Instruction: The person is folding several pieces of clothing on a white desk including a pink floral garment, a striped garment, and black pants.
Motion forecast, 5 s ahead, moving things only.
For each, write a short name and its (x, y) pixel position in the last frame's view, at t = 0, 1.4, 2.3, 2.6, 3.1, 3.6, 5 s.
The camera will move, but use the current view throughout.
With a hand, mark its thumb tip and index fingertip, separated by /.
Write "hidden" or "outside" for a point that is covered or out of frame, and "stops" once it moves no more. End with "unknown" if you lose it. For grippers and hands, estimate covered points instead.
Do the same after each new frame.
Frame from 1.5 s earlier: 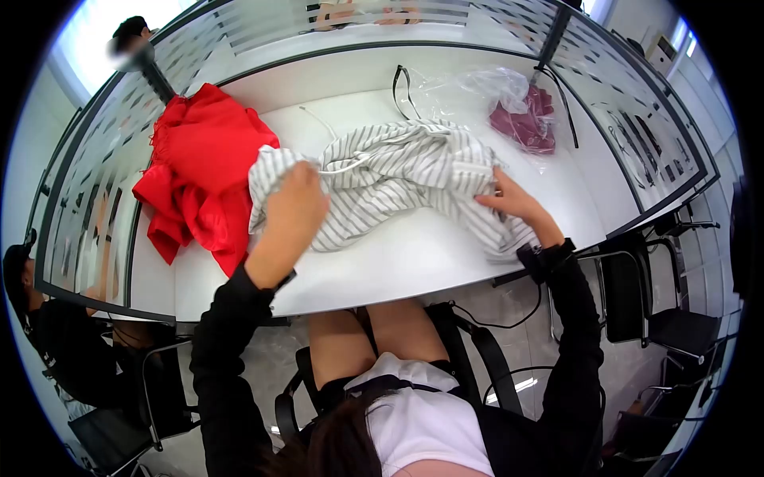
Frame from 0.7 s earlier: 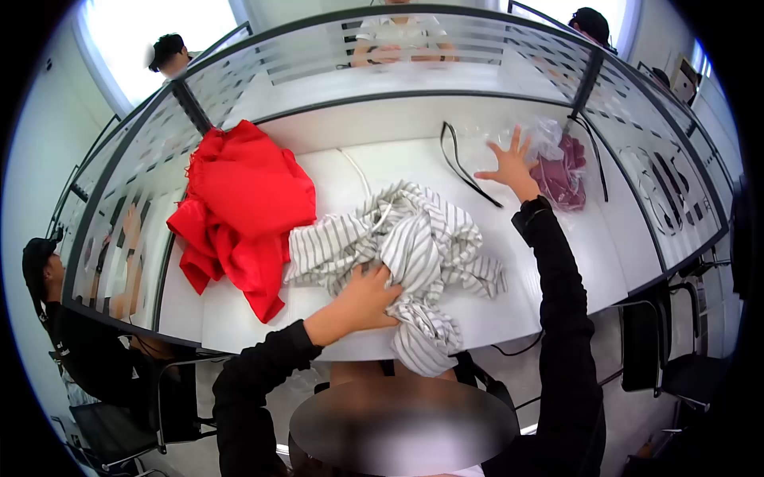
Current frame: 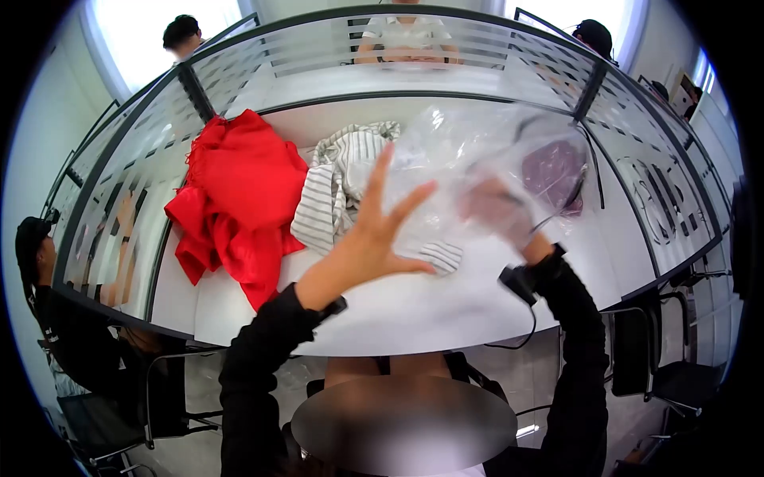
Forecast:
white and gray striped garment: (346, 185) (365, 194) (389, 262) (420, 240) (296, 297) stops
gray cloth with pink flowers: hidden hidden hidden hidden (530, 176) (522, 157) (411, 290)
left hand: (432, 266)/(435, 184) (376, 266)/(392, 237) (358, 365)/(358, 353) (371, 350)/(387, 342) (374, 309)/(385, 286) (388, 312)/(401, 293) (348, 386)/(348, 347)
right hand: (464, 209)/(456, 203) (432, 282)/(418, 273) (510, 292)/(486, 293) (553, 233)/(544, 210) (516, 279)/(516, 238) (522, 185)/(527, 155) (490, 212)/(488, 200)

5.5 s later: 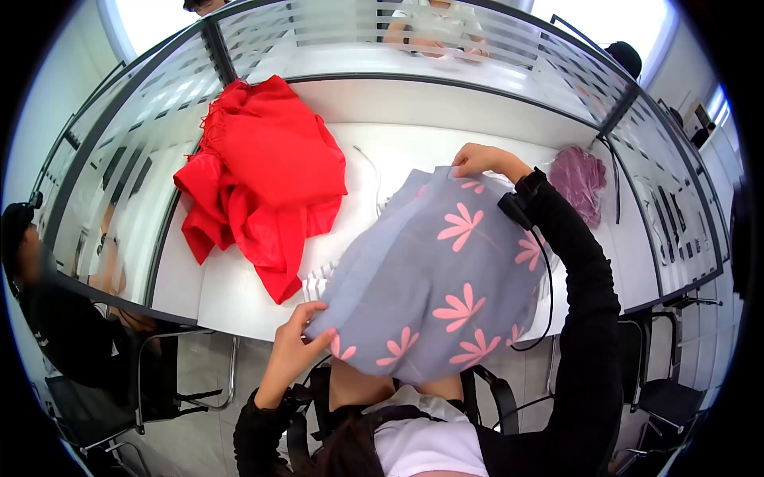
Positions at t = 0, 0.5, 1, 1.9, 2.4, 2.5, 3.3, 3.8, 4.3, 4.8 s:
gray cloth with pink flowers: (432, 274) (419, 261) (410, 261) (400, 266) (405, 257) (409, 247) (490, 125) (489, 101) (485, 69) (509, 412)
left hand: (331, 334)/(323, 310) (332, 334)/(322, 323) (327, 331)/(321, 329) (332, 337)/(326, 330) (294, 324)/(291, 322) (271, 291)/(270, 290) unknown
right hand: (457, 178)/(455, 174) (439, 168)/(434, 161) (446, 177)/(447, 172) (384, 196)/(383, 184) (438, 101)/(452, 101) (464, 79)/(476, 79) unknown

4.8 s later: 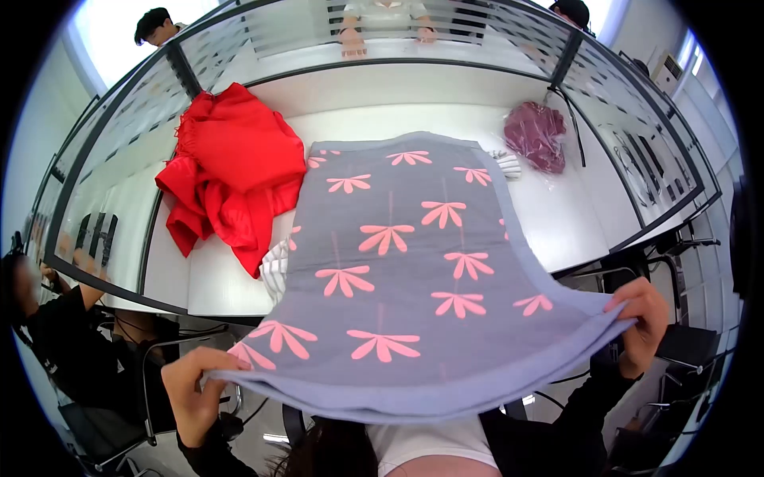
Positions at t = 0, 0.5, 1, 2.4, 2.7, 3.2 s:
gray cloth with pink flowers: (406, 274) (399, 171) (398, 193) (392, 182) stops
left hand: (227, 373)/(231, 364) (290, 115)/(288, 116) (316, 148)/(313, 144) (315, 133)/(311, 131) (313, 139)/(310, 141) (313, 139)/(310, 140)
right hand: (617, 310)/(621, 310) (513, 105)/(518, 104) (478, 141)/(484, 139) (321, 132)/(321, 124) (323, 138)/(324, 133) (325, 139)/(326, 134)

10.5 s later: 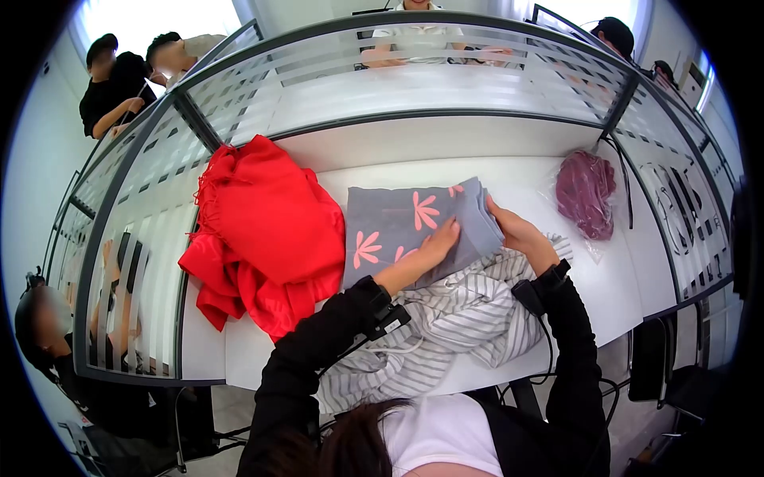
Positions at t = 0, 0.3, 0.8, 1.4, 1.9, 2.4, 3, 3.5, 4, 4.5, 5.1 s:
white and gray striped garment: (444, 316) (444, 316) (444, 316) (444, 316) (444, 316) (444, 316) (444, 316) (444, 316) (428, 311) (415, 315) (401, 227)
gray cloth with pink flowers: (420, 233) (415, 228) (381, 227) (372, 239) (372, 235) (359, 234) hidden hidden hidden hidden hidden
left hand: (456, 225)/(456, 217) (416, 188)/(445, 199) (378, 223)/(394, 214) (349, 254)/(334, 248) (358, 250)/(359, 242) (343, 241)/(341, 228) unknown
right hand: (487, 196)/(469, 212) (463, 201)/(442, 204) (388, 294)/(387, 221) (389, 237)/(408, 216) (395, 230)/(386, 223) (405, 214)/(395, 214) (389, 251)/(383, 254) (389, 262)/(384, 268) (394, 259)/(390, 261) (465, 323)/(447, 274) (533, 141)/(533, 135)

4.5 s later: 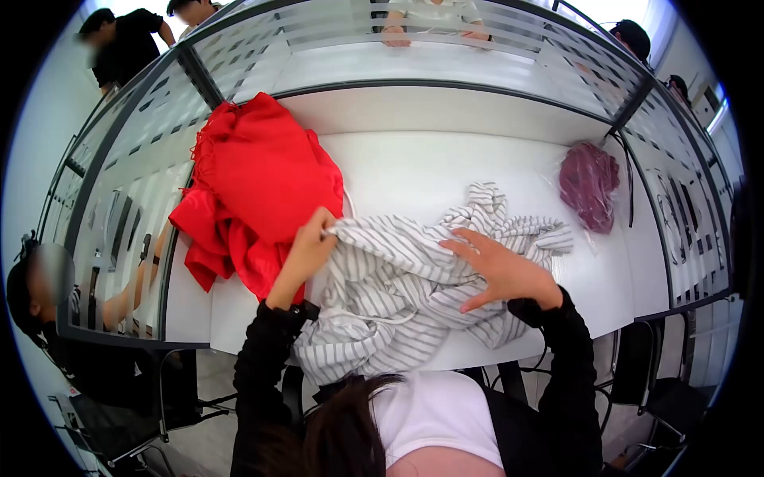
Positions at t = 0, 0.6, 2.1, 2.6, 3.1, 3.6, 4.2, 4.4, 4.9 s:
white and gray striped garment: (412, 284) (406, 191) (424, 217) stops
plain white garment: hidden hidden (461, 168) (455, 162) (482, 165) (456, 183) (423, 192) (430, 189) (408, 185)
left hand: (336, 231)/(332, 226) (273, 101)/(278, 97) (333, 262)/(339, 216) (387, 291)/(419, 251) (425, 281)/(452, 246) (451, 233)/(448, 184) (369, 184)/(380, 194) (369, 173)/(387, 180) (351, 162)/(364, 157)
right hand: (463, 297)/(448, 244) (545, 120)/(546, 115) (499, 243)/(496, 202) (496, 191)/(503, 183) (532, 139)/(517, 139) (480, 170)/(460, 163) (468, 187)/(461, 175) (478, 178)/(468, 164) (514, 163)/(504, 152)

